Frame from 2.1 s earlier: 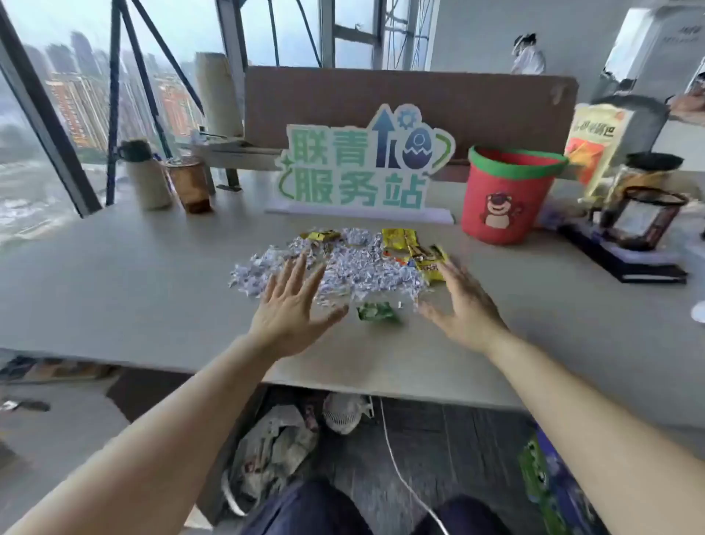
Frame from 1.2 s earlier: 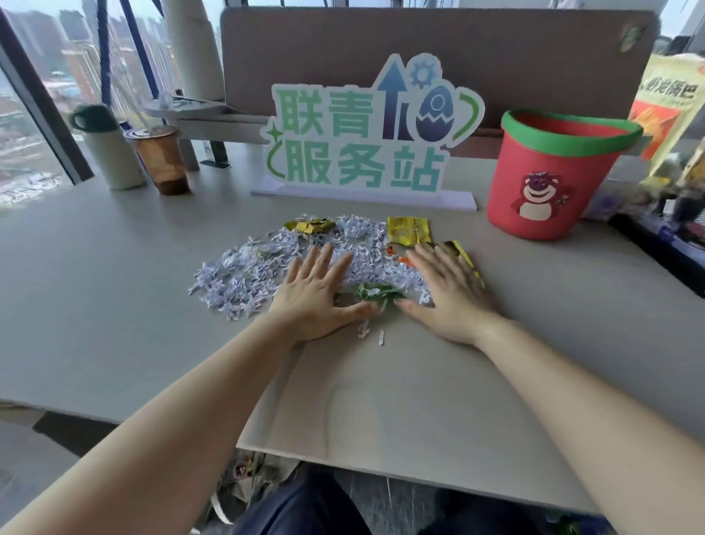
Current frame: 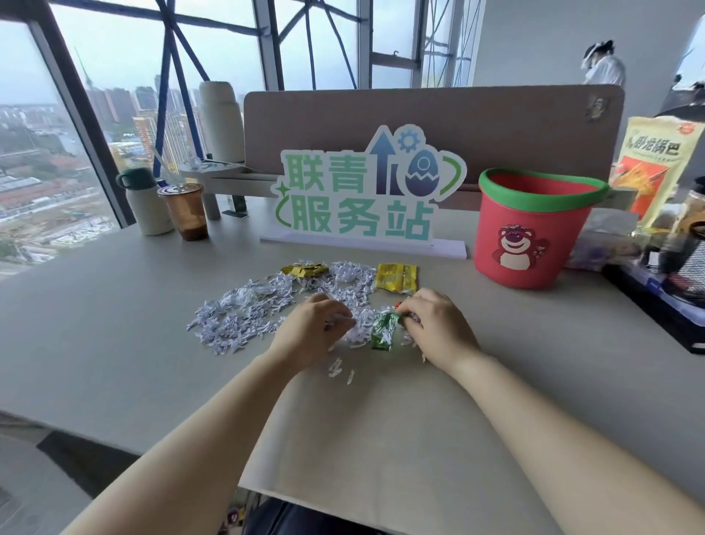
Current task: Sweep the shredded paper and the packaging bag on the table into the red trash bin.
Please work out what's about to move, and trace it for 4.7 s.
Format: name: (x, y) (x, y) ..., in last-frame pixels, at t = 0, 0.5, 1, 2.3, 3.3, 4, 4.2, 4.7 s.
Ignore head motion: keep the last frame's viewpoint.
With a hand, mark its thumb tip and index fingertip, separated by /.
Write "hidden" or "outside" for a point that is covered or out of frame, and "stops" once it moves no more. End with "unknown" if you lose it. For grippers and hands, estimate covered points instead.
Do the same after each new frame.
white shredded paper: (336, 307) (275, 305) (268, 306) (520, 152) (263, 302) (263, 302) (263, 302) (310, 306)
small green wrapper: (384, 330) (421, 314) (468, 279) (550, 124) hidden hidden hidden hidden
long yellow snack bag: (459, 314) (478, 305) (498, 295) (577, 161) hidden hidden hidden hidden
small orange wrapper: (398, 307) (398, 307) (398, 307) (398, 307) (398, 307) (398, 307) (398, 307) (344, 309)
left hand: (354, 322)/(351, 316) (396, 297)/(394, 290) (447, 259)/(446, 255) (535, 145)/(530, 139) (532, 183)/(538, 164) (378, 285)/(370, 255) (331, 352)/(300, 289) (297, 331)/(259, 287)
right hand: (408, 317)/(399, 314) (444, 302)/(435, 298) (490, 267)/(480, 263) (568, 121)/(558, 120) (545, 173)/(545, 164) (442, 276)/(444, 256) (396, 359)/(410, 298) (328, 343)/(344, 283)

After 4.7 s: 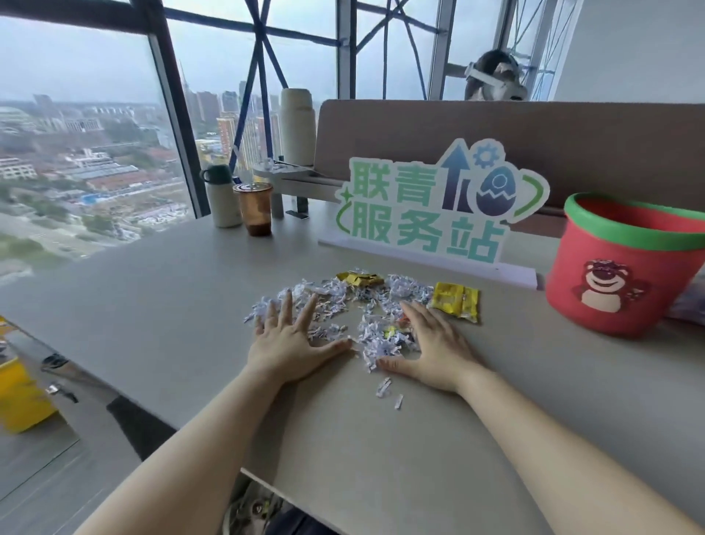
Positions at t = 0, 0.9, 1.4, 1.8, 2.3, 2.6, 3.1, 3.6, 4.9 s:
white shredded paper: (358, 314) (345, 308) (359, 317) (365, 319) (364, 319) (367, 321) (419, 289) (564, 240) (670, 202)
small orange wrapper: (397, 325) (380, 324) (386, 332) (392, 330) (393, 332) hidden hidden hidden hidden
left hand: (348, 341)/(315, 291) (339, 327)/(329, 308) (344, 331)/(342, 322) (348, 331)/(347, 320) (350, 331)/(348, 321) (355, 323)/(350, 317) (414, 276)/(411, 269) (550, 234)/(544, 228) (641, 206)/(646, 199)
right hand: (378, 360)/(401, 299) (367, 328)/(370, 309) (378, 338)/(378, 326) (385, 334)/(382, 323) (383, 332)/(382, 323) (389, 325)/(387, 316) (450, 281)/(449, 273) (590, 237)/(594, 246) (648, 211)/(650, 196)

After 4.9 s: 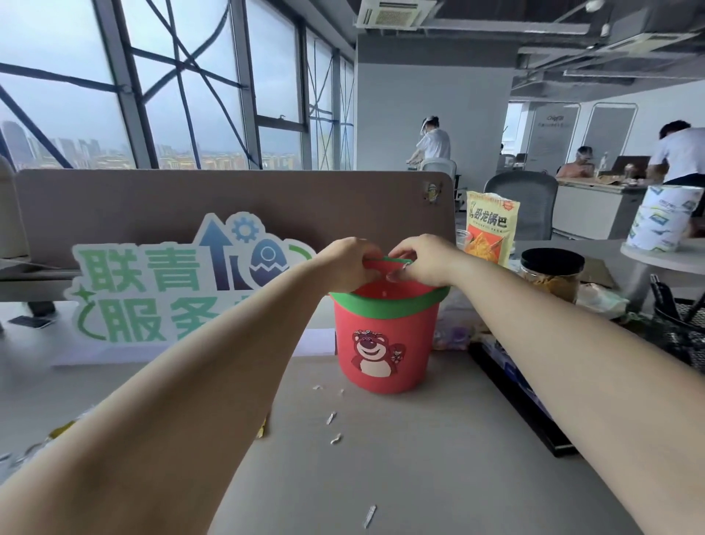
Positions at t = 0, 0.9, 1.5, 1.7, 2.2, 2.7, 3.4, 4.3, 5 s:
white shredded paper: (391, 271) outside outside outside outside outside (10, 490) (30, 523) (87, 470)
left hand: (379, 271)/(384, 262) (276, 371)/(272, 341) outside outside outside outside (27, 505)/outside (15, 532)/outside (59, 471)/(40, 443)
right hand: (385, 276)/(387, 258) (379, 335)/(379, 317) outside/(341, 502) outside/(260, 524) outside/(182, 501) outside/(133, 424) (56, 484)/(118, 408) (79, 507)/(100, 480) (120, 454)/(146, 423)

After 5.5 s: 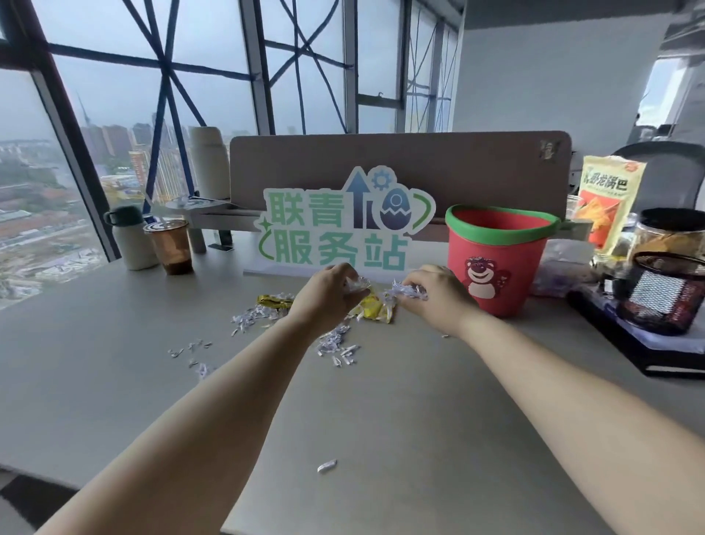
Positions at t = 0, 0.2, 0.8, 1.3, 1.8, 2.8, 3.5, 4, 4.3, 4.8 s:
white shredded paper: (386, 289) (417, 278) (475, 231) (509, 170) (503, 206) (275, 347) stops
left hand: (369, 289)/(355, 277) (397, 278)/(384, 267) (456, 234)/(440, 224) (497, 171)/(478, 169) (490, 211)/(488, 196) (379, 334)/(363, 301) (359, 335)/(337, 302) (346, 373)/(333, 333) (335, 414)/(321, 371) (329, 434)/(317, 395)
right hand: (396, 296)/(402, 286) (423, 285)/(431, 276) (473, 240)/(483, 238) (501, 186)/(507, 187) (495, 216)/(497, 212) (441, 348)/(451, 314) (398, 323)/(407, 299) (371, 386)/(378, 337) (357, 484)/(359, 390) (351, 531)/(352, 421)

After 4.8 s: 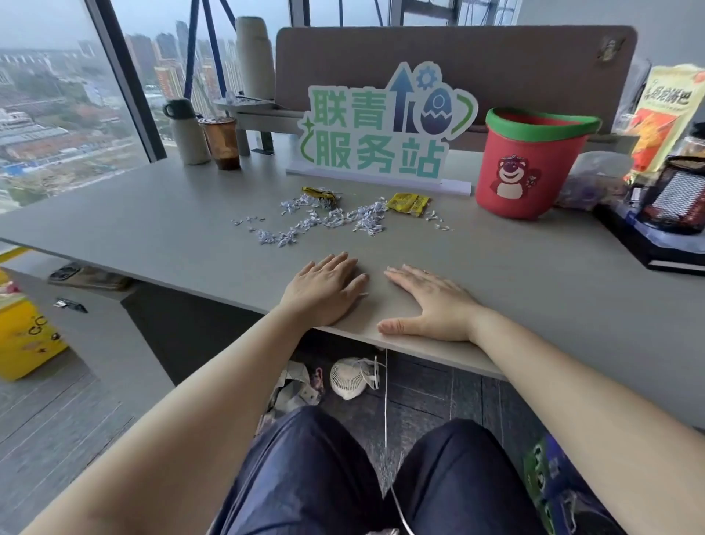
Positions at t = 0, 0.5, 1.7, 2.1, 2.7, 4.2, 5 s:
white shredded paper: (328, 218) (328, 218) (312, 207) (319, 209) (320, 204) (468, 133) (540, 114)
crumpled yellow wrapper: (321, 194) (321, 194) (317, 191) (320, 198) (335, 199) (490, 120) (550, 93)
left hand: (365, 275)/(355, 254) (349, 274)/(335, 237) (309, 214)/(281, 191) (317, 205)/(306, 190) (307, 204)/(307, 207) (449, 135)/(445, 140) (541, 96)/(532, 99)
right hand: (379, 327)/(384, 269) (359, 271)/(382, 229) (318, 214)/(331, 180) (322, 203)/(320, 190) (340, 203)/(341, 202) (496, 128)/(514, 136) (542, 104)/(558, 110)

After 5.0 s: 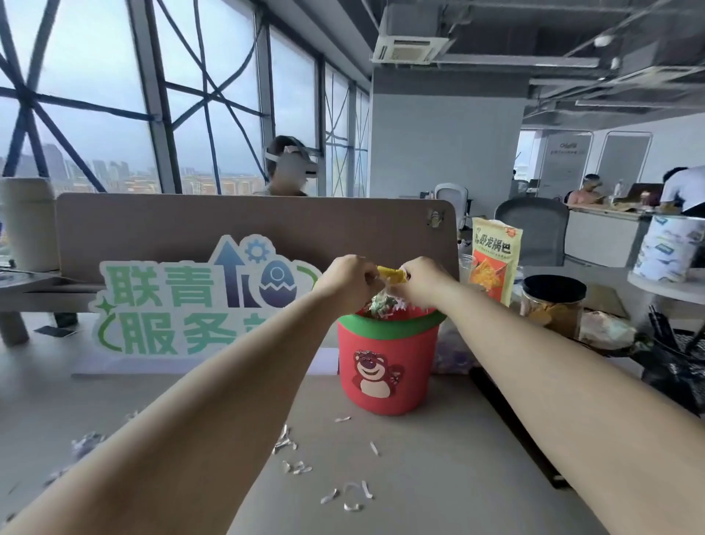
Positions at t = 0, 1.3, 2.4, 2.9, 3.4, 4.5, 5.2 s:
white shredded paper: (383, 303) (95, 492) (93, 483) (125, 463) (148, 459) (196, 482) (217, 511)
square yellow wrapper: (248, 417) (248, 417) (240, 418) (201, 420) (209, 421) (238, 434) (310, 381)
left hand: (381, 280)/(373, 280) outside/(173, 469) (108, 524)/(51, 459) (150, 470)/(114, 412) (141, 461)/(148, 440) (175, 459)/(181, 456) (239, 383)/(245, 379)
right hand: (384, 286)/(402, 295) (310, 532)/(349, 440) (192, 487)/(252, 399) (155, 478)/(193, 400) (181, 453)/(190, 427) (230, 460)/(244, 465) (307, 381)/(334, 411)

